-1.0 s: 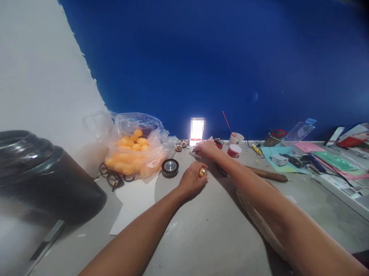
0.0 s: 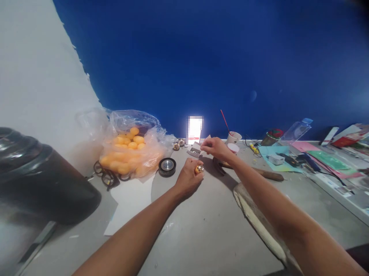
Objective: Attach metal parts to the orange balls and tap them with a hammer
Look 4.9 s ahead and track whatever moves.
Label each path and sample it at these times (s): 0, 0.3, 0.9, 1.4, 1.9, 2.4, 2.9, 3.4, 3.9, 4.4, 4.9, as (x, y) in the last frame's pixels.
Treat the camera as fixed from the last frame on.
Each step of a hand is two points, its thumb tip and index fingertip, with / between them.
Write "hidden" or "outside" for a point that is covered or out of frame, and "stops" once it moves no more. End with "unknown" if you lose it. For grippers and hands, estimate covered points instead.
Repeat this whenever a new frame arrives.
left hand: (200, 174)/(204, 166) (201, 170)/(201, 160) (202, 168)/(198, 160) (205, 169)/(200, 161) (204, 170)/(198, 162) (206, 171)/(201, 162) (206, 171)/(202, 163) stops
right hand: (201, 149)/(201, 151) (207, 160)/(210, 163) (207, 164)/(206, 165) (206, 166)/(205, 166) (208, 164)/(207, 165) (206, 168)/(206, 167) (205, 168)/(204, 169) stops

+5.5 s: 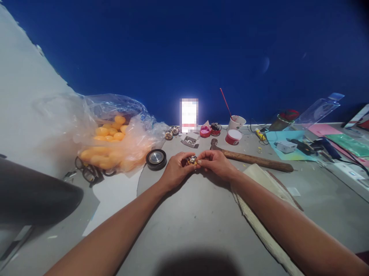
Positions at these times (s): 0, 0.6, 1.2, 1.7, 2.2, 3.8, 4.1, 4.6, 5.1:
left hand: (200, 166)/(197, 158) (201, 168)/(197, 158) (200, 163)/(199, 155) (201, 160)/(197, 156) (197, 156)/(196, 154) (196, 164)/(191, 151) (196, 166)/(193, 154) (194, 164)/(194, 154) (194, 167)/(197, 159)
right hand: (196, 164)/(197, 164) (196, 165)/(198, 164) (195, 161)/(201, 163) (193, 161)/(200, 161) (192, 163)/(200, 161) (220, 155)/(218, 150) (217, 153)/(219, 151) (211, 148)/(214, 144) (202, 158)/(205, 151)

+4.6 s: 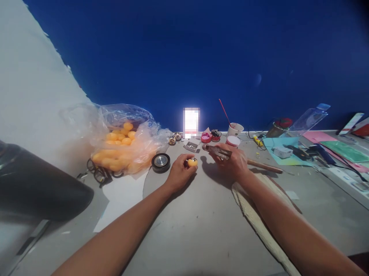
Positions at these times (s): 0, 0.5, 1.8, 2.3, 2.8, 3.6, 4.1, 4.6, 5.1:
left hand: (196, 168)/(196, 158) (196, 170)/(199, 162) (198, 172)/(200, 165) (199, 172)/(200, 165) stops
right hand: (212, 152)/(214, 149) (203, 161)/(206, 155) (207, 157)/(208, 153) (206, 159)/(207, 155) (207, 157)/(209, 153) (207, 158)/(207, 154) (207, 158)/(207, 154) (207, 158)/(207, 153) (205, 160)/(206, 155)

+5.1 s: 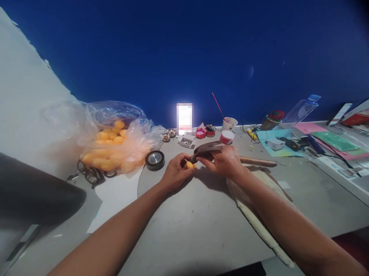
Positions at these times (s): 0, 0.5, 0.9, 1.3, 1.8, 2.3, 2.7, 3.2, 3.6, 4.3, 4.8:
claw hammer with wooden handle: (236, 158) (234, 155) (234, 158) (235, 156) (233, 157) (233, 157) (234, 157) (242, 159) (242, 163) stops
left hand: (195, 169)/(194, 162) (196, 169)/(193, 162) (196, 168)/(194, 160) (194, 169)/(195, 160) (194, 170)/(193, 162) (195, 169)/(191, 161) (194, 170)/(194, 155) (194, 167)/(194, 158) (195, 166)/(196, 158) (195, 165)/(198, 159) (188, 151)/(192, 154)
right hand: (199, 156)/(200, 151) (201, 153)/(201, 149) (200, 155)/(199, 150) (200, 155)/(201, 151) (199, 157)/(198, 151) (198, 157)/(198, 151) (199, 156)/(199, 151) (207, 152)/(211, 150) (208, 153)/(211, 151) stops

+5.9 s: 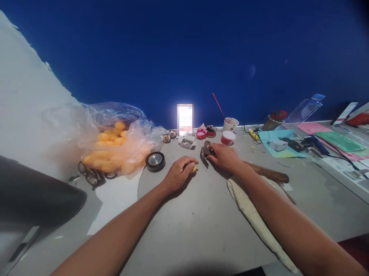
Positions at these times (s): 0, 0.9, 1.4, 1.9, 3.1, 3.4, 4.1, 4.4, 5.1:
orange ball with metal studs: (193, 167) (193, 171) (192, 173) (191, 163) (186, 157) (184, 155) (185, 156) (186, 156) (188, 159)
left hand: (195, 163)/(199, 165) (202, 186)/(207, 174) (196, 181)/(199, 152) (194, 166)/(196, 158) (192, 164)/(191, 152) (191, 161)/(188, 149) (192, 162)/(188, 151) (192, 163)/(188, 151) (190, 162)/(193, 150)
right hand: (209, 156)/(211, 151) (209, 155)/(210, 150) (210, 146)/(211, 146) (191, 141)/(190, 141) (192, 153)/(195, 155) (194, 149)/(199, 154) (197, 151)/(198, 152) (196, 153)/(196, 153) (190, 158)/(192, 159)

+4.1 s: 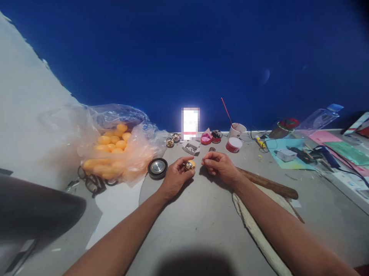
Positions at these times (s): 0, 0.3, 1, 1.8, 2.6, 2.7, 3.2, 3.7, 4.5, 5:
orange ball with metal studs: (190, 165) (190, 165) (193, 168) (193, 165) (193, 167) (192, 167) (193, 168) (193, 168) (194, 169) (196, 169)
left hand: (197, 172)/(193, 158) (197, 173)/(193, 159) (195, 171)/(199, 158) (197, 170)/(192, 158) (199, 173)/(196, 162) (199, 173)/(195, 162) (200, 174)/(195, 162) (200, 174)/(196, 162) (200, 176)/(197, 164) (204, 177)/(200, 164)
right hand: (203, 161)/(204, 161) (202, 164)/(202, 163) (196, 169)/(197, 169) (199, 168)/(200, 168) (197, 170)/(198, 170) (197, 170)/(199, 170) (197, 169)/(199, 170) (197, 170)/(199, 170) (197, 172)/(200, 171) (199, 169)/(203, 169)

